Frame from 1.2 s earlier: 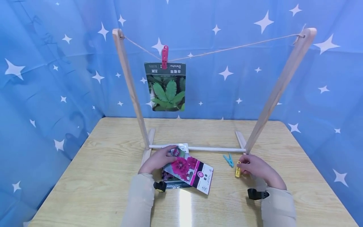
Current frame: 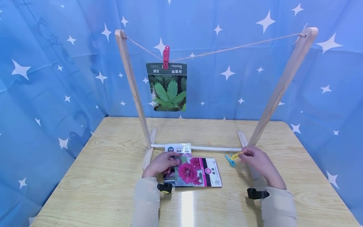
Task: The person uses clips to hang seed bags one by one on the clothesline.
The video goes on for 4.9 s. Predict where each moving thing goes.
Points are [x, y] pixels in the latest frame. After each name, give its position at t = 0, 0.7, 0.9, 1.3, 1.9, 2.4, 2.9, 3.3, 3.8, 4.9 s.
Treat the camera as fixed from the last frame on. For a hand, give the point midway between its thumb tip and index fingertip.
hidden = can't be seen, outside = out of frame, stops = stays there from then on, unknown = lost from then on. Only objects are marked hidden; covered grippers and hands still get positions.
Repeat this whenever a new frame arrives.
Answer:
magenta hollyhock seed packet: [197, 172] [204, 165] [204, 158] [204, 151] [204, 138] [204, 127] [204, 121] [204, 115] [207, 110] [208, 98]
yellow clothespin: [237, 155] [240, 142] [242, 137] [242, 128] [241, 117] [234, 103] [232, 89] [231, 78] [224, 68] [227, 43]
left hand: [185, 160] [190, 161] [191, 157] [190, 154] [189, 148] [191, 140] [192, 135] [193, 130] [195, 125] [197, 116]
right hand: [244, 155] [248, 143] [250, 140] [251, 131] [250, 120] [242, 106] [239, 94] [239, 81] [233, 69] [241, 36]

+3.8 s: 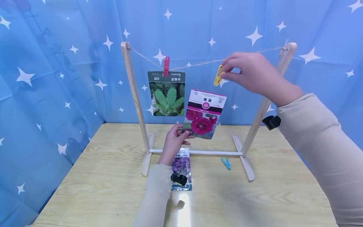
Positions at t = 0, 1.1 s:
magenta hollyhock seed packet: [204, 114] [205, 103]
yellow clothespin: [219, 76] [221, 54]
left hand: [193, 129] [194, 120]
right hand: [227, 77] [233, 49]

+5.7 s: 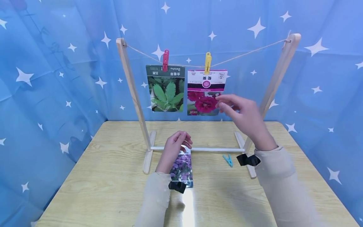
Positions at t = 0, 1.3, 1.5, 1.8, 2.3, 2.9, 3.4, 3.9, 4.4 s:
left hand: [192, 136] [175, 146] [171, 146] [169, 147] [168, 147] [168, 144] [170, 145] [178, 150] [178, 150]
right hand: [223, 101] [236, 142] [236, 144] [234, 146] [235, 149] [234, 151] [231, 155] stops

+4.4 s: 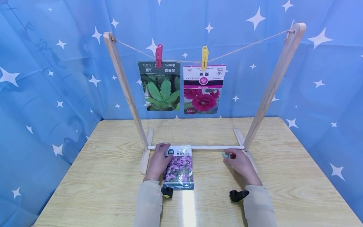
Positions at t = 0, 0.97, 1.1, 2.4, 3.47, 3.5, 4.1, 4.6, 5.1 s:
purple flower seed packet: [178, 168] [180, 163] [181, 164] [190, 171] [187, 168] [187, 168] [189, 162] [185, 153] [186, 155]
turquoise clothespin: [226, 156] [228, 157] [228, 157] [229, 162] [227, 161] [227, 161] [228, 159] [230, 156] [234, 154]
left hand: [176, 149] [172, 147] [172, 149] [178, 158] [176, 154] [176, 154] [175, 153] stops
right hand: [230, 155] [231, 155] [231, 154] [232, 157] [230, 153] [230, 153] [233, 153] [236, 151] [240, 148]

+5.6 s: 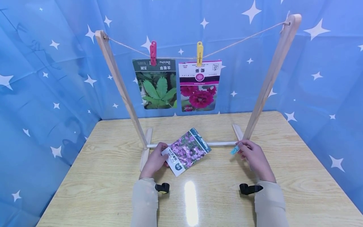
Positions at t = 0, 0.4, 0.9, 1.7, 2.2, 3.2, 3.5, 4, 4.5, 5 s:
purple flower seed packet: [186, 151] [187, 150] [190, 147] [197, 147] [200, 147] [207, 134] [214, 128] [218, 118] [227, 109] [230, 103]
turquoise clothespin: [235, 149] [235, 150] [231, 145] [227, 136] [229, 134] [242, 122] [249, 113] [260, 98] [266, 80] [269, 62]
left hand: [173, 151] [173, 150] [176, 149] [183, 152] [187, 154] [193, 142] [198, 138] [203, 130] [210, 124] [212, 118]
right hand: [242, 144] [242, 144] [238, 143] [235, 137] [239, 136] [252, 123] [261, 115] [273, 99] [280, 80] [285, 60]

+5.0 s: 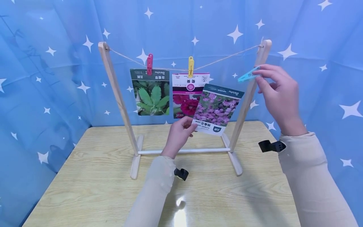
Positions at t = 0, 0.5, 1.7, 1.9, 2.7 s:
purple flower seed packet: [217, 110] [220, 104] [226, 93] stops
turquoise clothespin: [248, 76] [246, 64] [245, 47] [245, 46] [240, 50]
left hand: [202, 124] [205, 119] [213, 109] [215, 110] [218, 109]
right hand: [260, 74] [259, 61] [256, 38] [257, 34] [250, 41]

